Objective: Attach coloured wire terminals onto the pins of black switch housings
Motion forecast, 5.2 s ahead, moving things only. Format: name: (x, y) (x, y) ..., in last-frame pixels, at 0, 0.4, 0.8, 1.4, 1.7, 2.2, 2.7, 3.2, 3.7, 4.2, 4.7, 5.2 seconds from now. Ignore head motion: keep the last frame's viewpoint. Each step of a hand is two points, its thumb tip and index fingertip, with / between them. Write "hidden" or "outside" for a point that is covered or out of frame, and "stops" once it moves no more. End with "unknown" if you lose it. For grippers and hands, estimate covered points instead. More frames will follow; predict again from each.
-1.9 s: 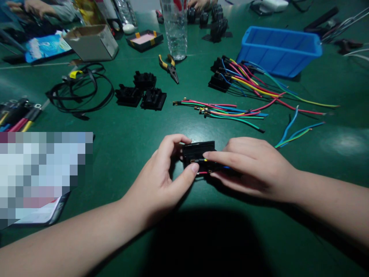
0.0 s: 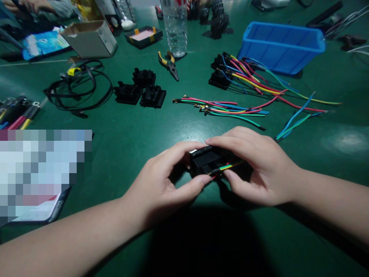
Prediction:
black switch housing with coloured wires attached: (208, 162) (208, 163) (209, 165) (208, 164) (210, 165) (208, 162) (201, 154) (202, 157) (204, 162) stops
left hand: (209, 176)/(208, 150) (208, 178)/(208, 152) (209, 181)/(210, 154) (209, 181)/(209, 154) (210, 183)/(210, 157) (207, 180)/(207, 153) (198, 163)/(195, 142) (199, 173)/(202, 147) (199, 174)/(202, 152) (199, 175)/(203, 152) (200, 172)/(204, 153) (199, 171)/(203, 154)
right hand: (225, 173)/(207, 148) (225, 174)/(209, 152) (225, 175)/(209, 153) (224, 174)/(210, 150) (226, 174)/(211, 152) (224, 172)/(209, 149) (220, 164)/(208, 143) (220, 162)/(209, 147) (221, 161)/(212, 153) (230, 157)/(218, 155) (229, 159)/(225, 159) (227, 157)/(221, 157)

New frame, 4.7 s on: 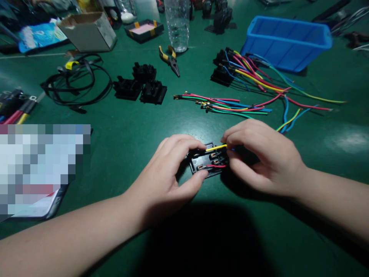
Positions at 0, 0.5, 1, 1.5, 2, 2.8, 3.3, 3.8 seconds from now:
left hand: (201, 170)/(205, 151) (200, 169)/(205, 151) (199, 169)/(205, 151) (199, 169)/(205, 151) (199, 168)/(205, 151) (194, 166)/(202, 149) stops
right hand: (232, 156)/(227, 157) (229, 155)/(224, 155) (234, 151)/(230, 159) (235, 151)/(232, 159) (237, 154)/(235, 161) (227, 157)/(224, 159) stops

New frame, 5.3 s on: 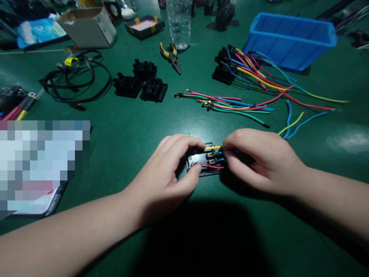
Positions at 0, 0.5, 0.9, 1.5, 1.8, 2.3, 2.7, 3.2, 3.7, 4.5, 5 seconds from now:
black switch housing with coloured wires attached: (204, 159) (204, 162) (204, 163) (204, 171) (203, 172) (202, 174) (203, 174) (202, 175) (200, 175) (201, 163) (201, 163)
left hand: (197, 165)/(205, 150) (199, 160)/(205, 151) (199, 161)/(205, 152) (196, 159)/(205, 163) (196, 158)/(204, 164) (195, 156)/(205, 161) (197, 155)/(205, 160) (200, 161)/(205, 162) (196, 156)/(204, 161) (197, 157)/(206, 149) (198, 158)/(205, 149)
right hand: (227, 156)/(226, 160) (228, 158)/(226, 161) (228, 159)/(226, 163) (226, 166)/(223, 171) (226, 166)/(222, 170) (225, 171)/(217, 170) (224, 171)/(217, 172) (222, 181)/(209, 173) (222, 180)/(201, 172) (224, 165)/(205, 161) (222, 168)/(205, 164)

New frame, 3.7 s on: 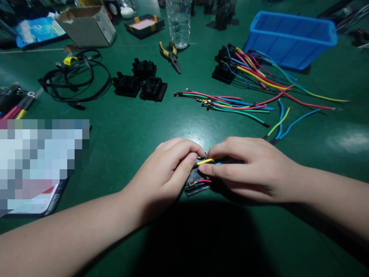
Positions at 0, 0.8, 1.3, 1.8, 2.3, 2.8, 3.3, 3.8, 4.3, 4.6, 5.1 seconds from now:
black switch housing with coloured wires attached: (200, 175) (201, 162) (201, 162) (201, 161) (200, 162) (202, 161) (202, 160) (202, 157) stops
left hand: (196, 155)/(203, 160) (197, 157)/(206, 149) (197, 157)/(205, 148) (197, 158)/(203, 148) (197, 158)/(205, 148) (197, 158)/(203, 146) (195, 160)/(207, 155) (199, 166)/(207, 157) (187, 152)/(197, 136) (191, 154)/(199, 137) (190, 150)/(198, 139)
right hand: (222, 180)/(200, 172) (224, 164)/(205, 161) (222, 167)/(205, 163) (224, 167)/(209, 166) (223, 173)/(208, 169) (223, 166)/(211, 157) (219, 163)/(215, 150) stops

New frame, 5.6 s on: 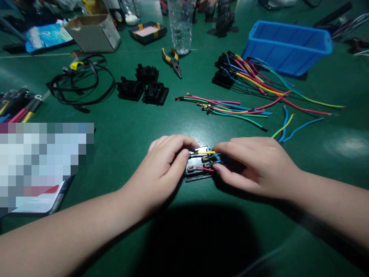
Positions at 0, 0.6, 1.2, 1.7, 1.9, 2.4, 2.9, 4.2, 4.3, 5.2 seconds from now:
black switch housing with coloured wires attached: (198, 164) (198, 159) (196, 157) (184, 143) (182, 145) (172, 137) (190, 97) (212, 85) (213, 87) (212, 89)
left hand: (189, 151)/(198, 151) (201, 169)/(200, 149) (198, 167)/(200, 147) (183, 151)/(186, 128) (182, 148)/(182, 128) (173, 137)/(163, 115) (175, 138)/(167, 117) (195, 172)/(206, 151) (196, 171)/(206, 150) unknown
right hand: (218, 166)/(215, 158) (218, 164)/(215, 156) (217, 166)/(215, 155) (219, 156)/(214, 146) (218, 154)/(215, 144) (226, 141)/(223, 143) (245, 124)/(231, 105) (255, 113)/(238, 101) (254, 114)/(238, 102) (234, 136)/(223, 138)

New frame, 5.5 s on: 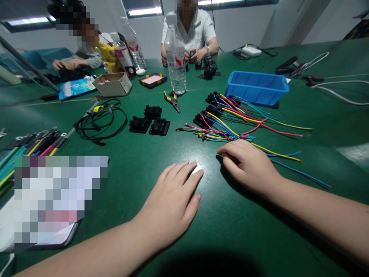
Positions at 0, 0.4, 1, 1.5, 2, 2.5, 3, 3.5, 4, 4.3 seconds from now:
bare black switch housing: (160, 127) (160, 127) (160, 127) (160, 127) (160, 128) (185, 167) (199, 178) (207, 181) (204, 186) (204, 186)
green wire with terminal: (221, 141) (221, 141) (221, 141) (221, 141) (221, 141) (221, 141) (221, 141) (210, 145) (213, 151) (214, 153)
left hand: (197, 193)/(205, 173) (197, 193)/(205, 173) (197, 191)/(203, 171) (198, 187)/(196, 161) (173, 144)/(166, 130) (197, 195)/(194, 180) (206, 205)/(209, 192) (207, 197)/(205, 171) (198, 197)/(207, 176) (198, 197)/(207, 176)
right hand: (224, 157)/(218, 157) (220, 158)/(216, 141) (213, 172)/(202, 154) (210, 185)/(200, 155) (210, 187)/(200, 155) (212, 176)/(202, 155) (216, 162)/(212, 144) (216, 162)/(212, 145) (215, 160)/(214, 137) (214, 158)/(212, 133)

